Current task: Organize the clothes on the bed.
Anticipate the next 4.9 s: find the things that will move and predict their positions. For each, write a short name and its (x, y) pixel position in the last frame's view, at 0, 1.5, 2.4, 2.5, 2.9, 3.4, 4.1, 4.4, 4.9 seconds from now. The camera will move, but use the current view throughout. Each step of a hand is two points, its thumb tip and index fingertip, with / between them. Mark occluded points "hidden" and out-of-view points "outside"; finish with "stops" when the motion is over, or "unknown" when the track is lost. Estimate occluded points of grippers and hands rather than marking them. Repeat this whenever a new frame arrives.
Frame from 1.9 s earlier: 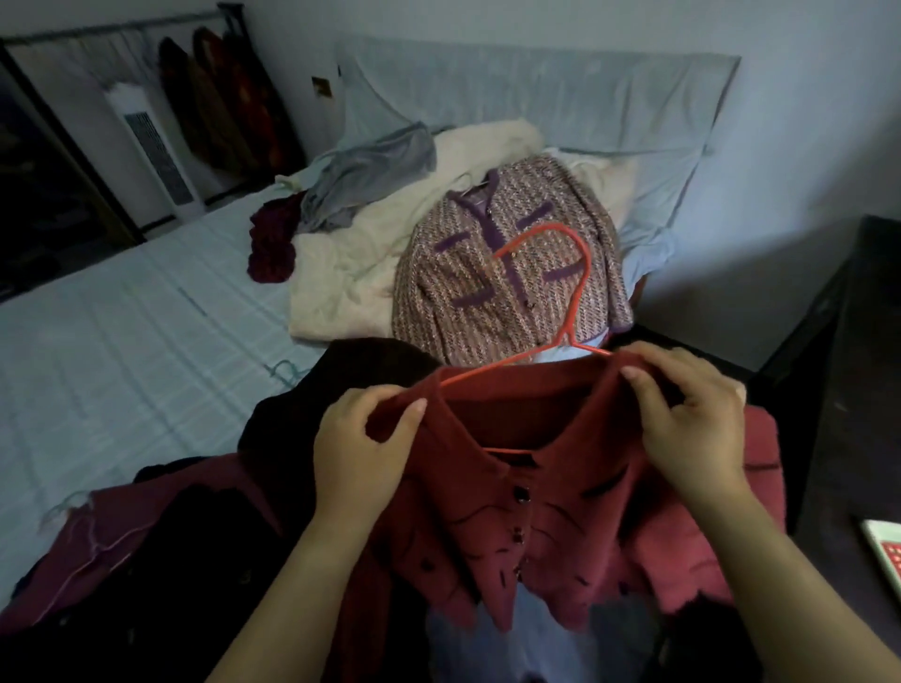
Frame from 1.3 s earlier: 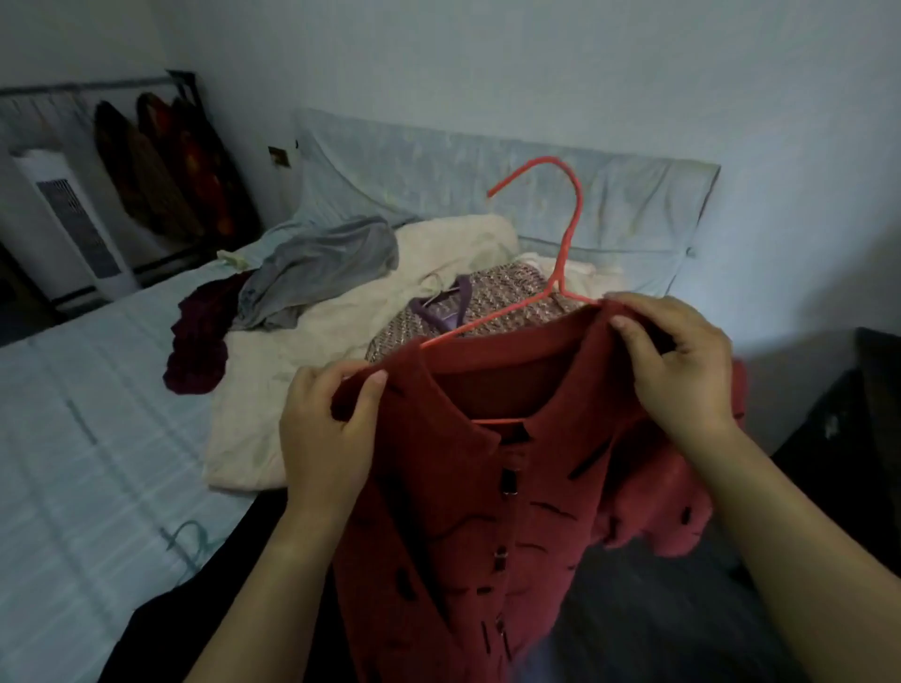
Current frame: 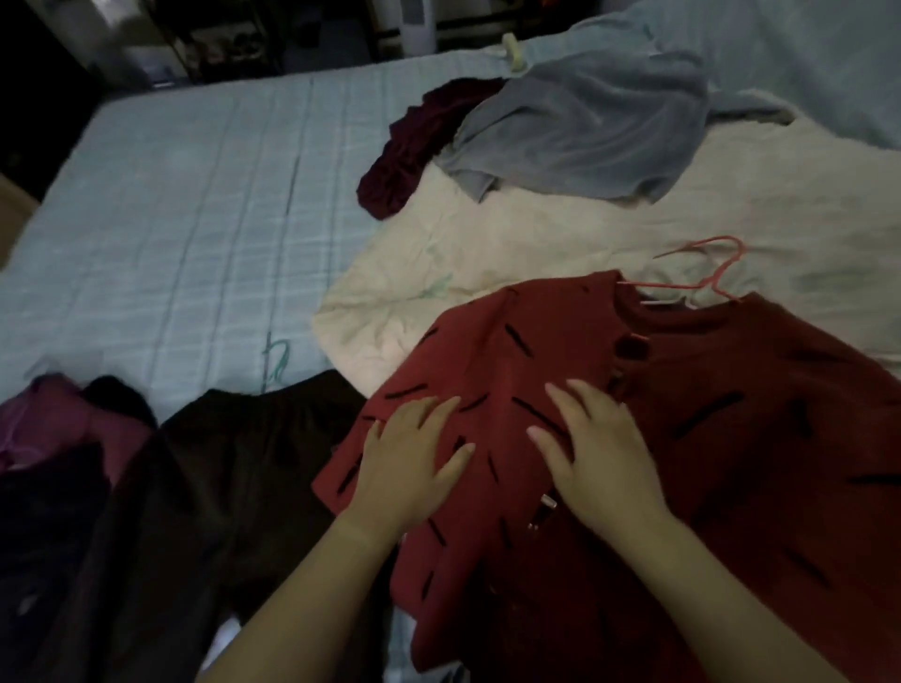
black drawstring pants on purple hanger: (42, 563) (42, 563) (46, 606) (40, 603) outside outside outside (239, 620) (308, 544)
left hand: (469, 443)/(455, 398) outside outside outside outside outside outside outside (98, 444)/(111, 416)
right hand: (534, 426)/(551, 389) outside (27, 481)/(52, 462) (16, 484)/(34, 474) outside outside outside outside (252, 444)/(253, 413)

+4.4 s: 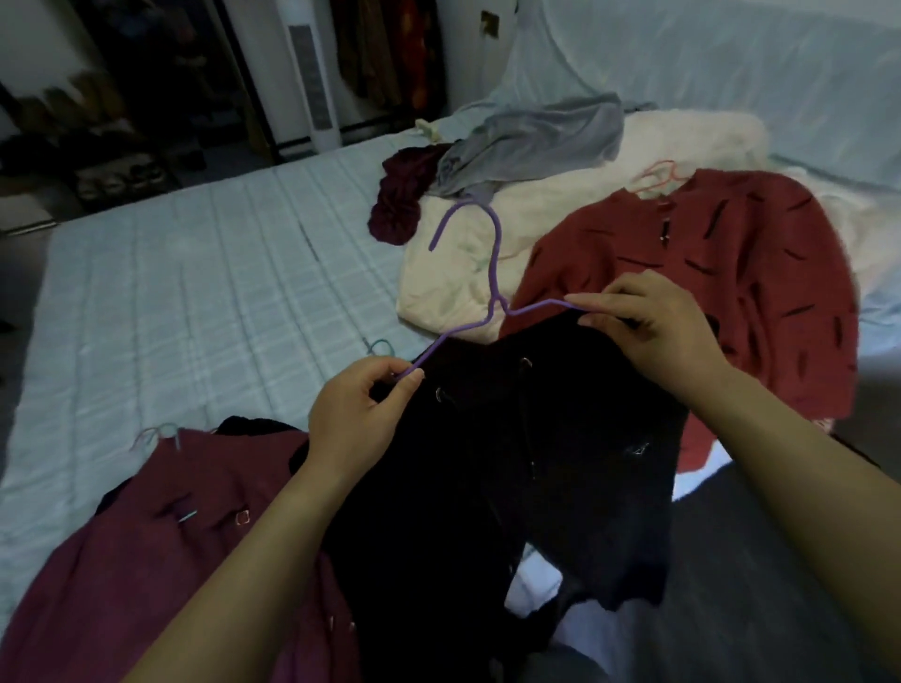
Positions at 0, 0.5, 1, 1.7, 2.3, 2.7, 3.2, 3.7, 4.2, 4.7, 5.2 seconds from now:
black drawstring pants on purple hanger: (521, 465) (475, 481) (489, 432) stops
plum buttoned coat on teal hanger: (169, 570) (169, 570) (169, 570) (212, 562) (197, 596) outside outside outside outside (727, 582) (728, 305)
left hand: (418, 370)/(419, 379) (385, 363)/(373, 351) (287, 464)/(271, 475) (114, 506)/(113, 501) (99, 525)/(102, 533) outside outside unknown
right hand: (586, 316)/(570, 297) (475, 343)/(464, 325) (334, 442)/(325, 429) (230, 457)/(240, 429) (227, 472)/(225, 456) (165, 563)/(152, 543) outside outside outside outside outside

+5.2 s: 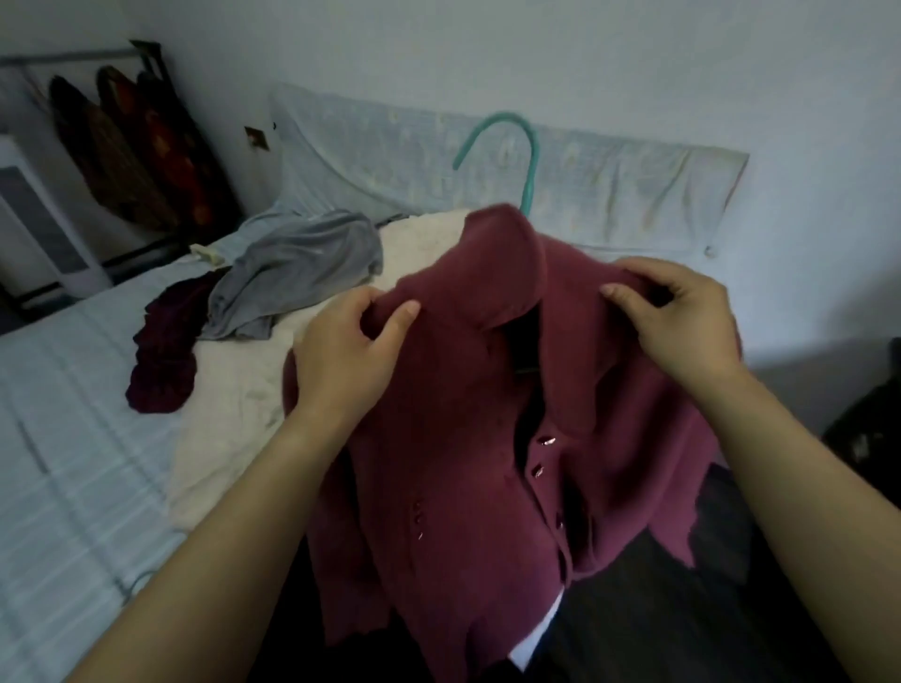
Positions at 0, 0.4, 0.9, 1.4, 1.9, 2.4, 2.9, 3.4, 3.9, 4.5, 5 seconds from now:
plum buttoned coat on teal hanger: (500, 437) (470, 426) (380, 530) stops
left hand: (413, 297)/(393, 313) (385, 291)/(368, 287) (365, 440)/(338, 453) outside unknown
right hand: (604, 282)/(611, 259) (487, 263)/(489, 255) (394, 415)/(389, 410) outside unknown

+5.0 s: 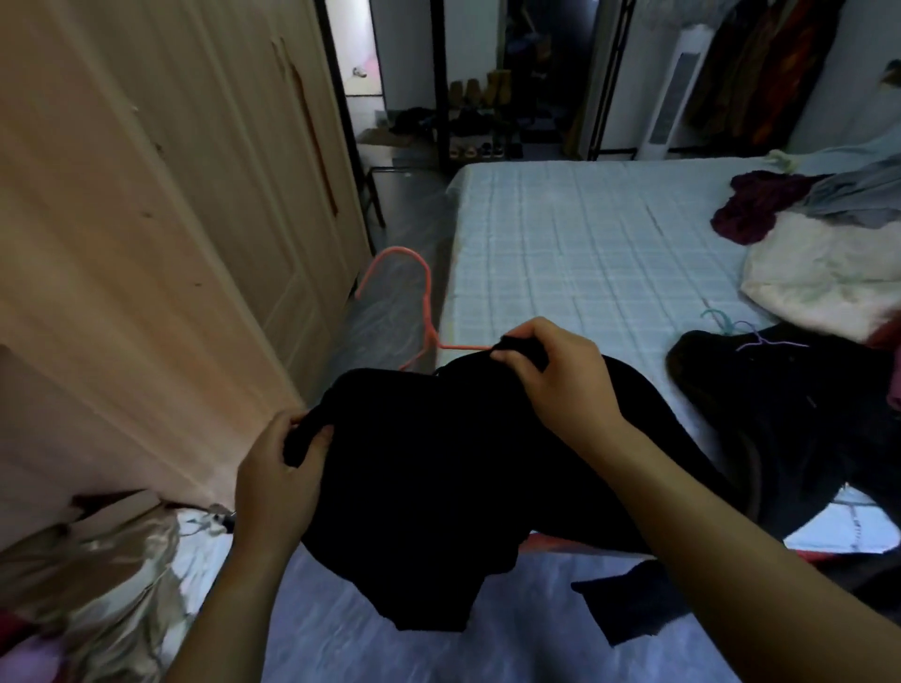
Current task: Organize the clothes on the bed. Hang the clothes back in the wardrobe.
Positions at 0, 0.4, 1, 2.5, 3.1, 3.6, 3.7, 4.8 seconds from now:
plum buttoned coat on teal hanger: (894, 380) (894, 380) (894, 380) (894, 380) outside outside outside outside
plain black pants on orange hanger: (443, 472) (382, 499) (832, 508) outside stops
left hand: (332, 423)/(332, 424) (296, 442)/(286, 439) (751, 371)/(734, 373) outside outside outside outside outside
right hand: (495, 348)/(501, 346) (477, 414)/(485, 417) outside outside outside outside outside outside

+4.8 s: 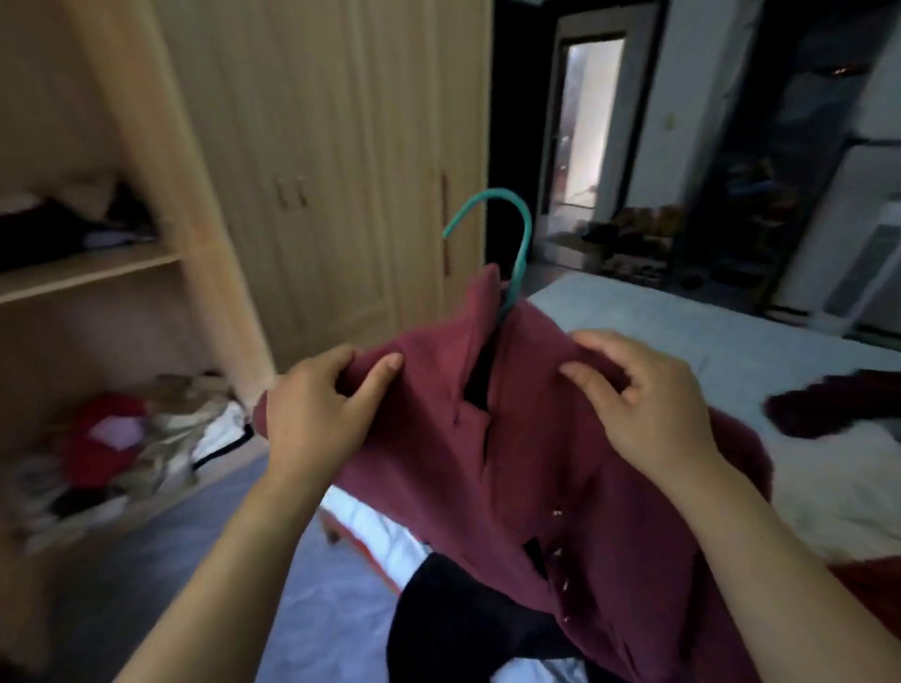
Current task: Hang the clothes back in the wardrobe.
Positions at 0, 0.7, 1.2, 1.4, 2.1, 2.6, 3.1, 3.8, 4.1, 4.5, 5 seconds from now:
plum buttoned coat on teal hanger: (549, 493) (243, 383) (115, 344) (72, 299) outside outside outside outside outside (19, 31) (19, 31)
left hand: (398, 355)/(360, 384) (86, 309)/(83, 330) outside outside outside outside outside outside outside outside (30, 148)/(49, 145)
right hand: (562, 368)/(561, 339) (198, 268)/(195, 257) (104, 254)/(96, 245) (73, 217)/(71, 211) outside outside outside outside outside (34, 43)/(41, 26) (57, 154)/(78, 145)

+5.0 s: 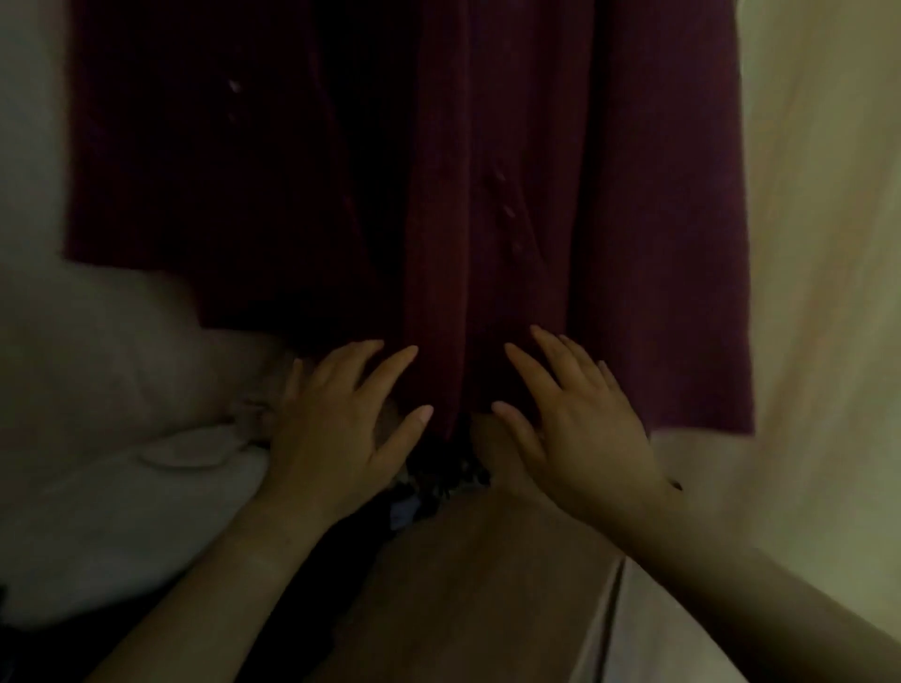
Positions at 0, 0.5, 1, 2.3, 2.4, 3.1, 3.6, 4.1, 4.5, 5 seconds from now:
left hand: (427, 396)/(409, 355) outside unknown
right hand: (500, 399)/(513, 349) outside unknown

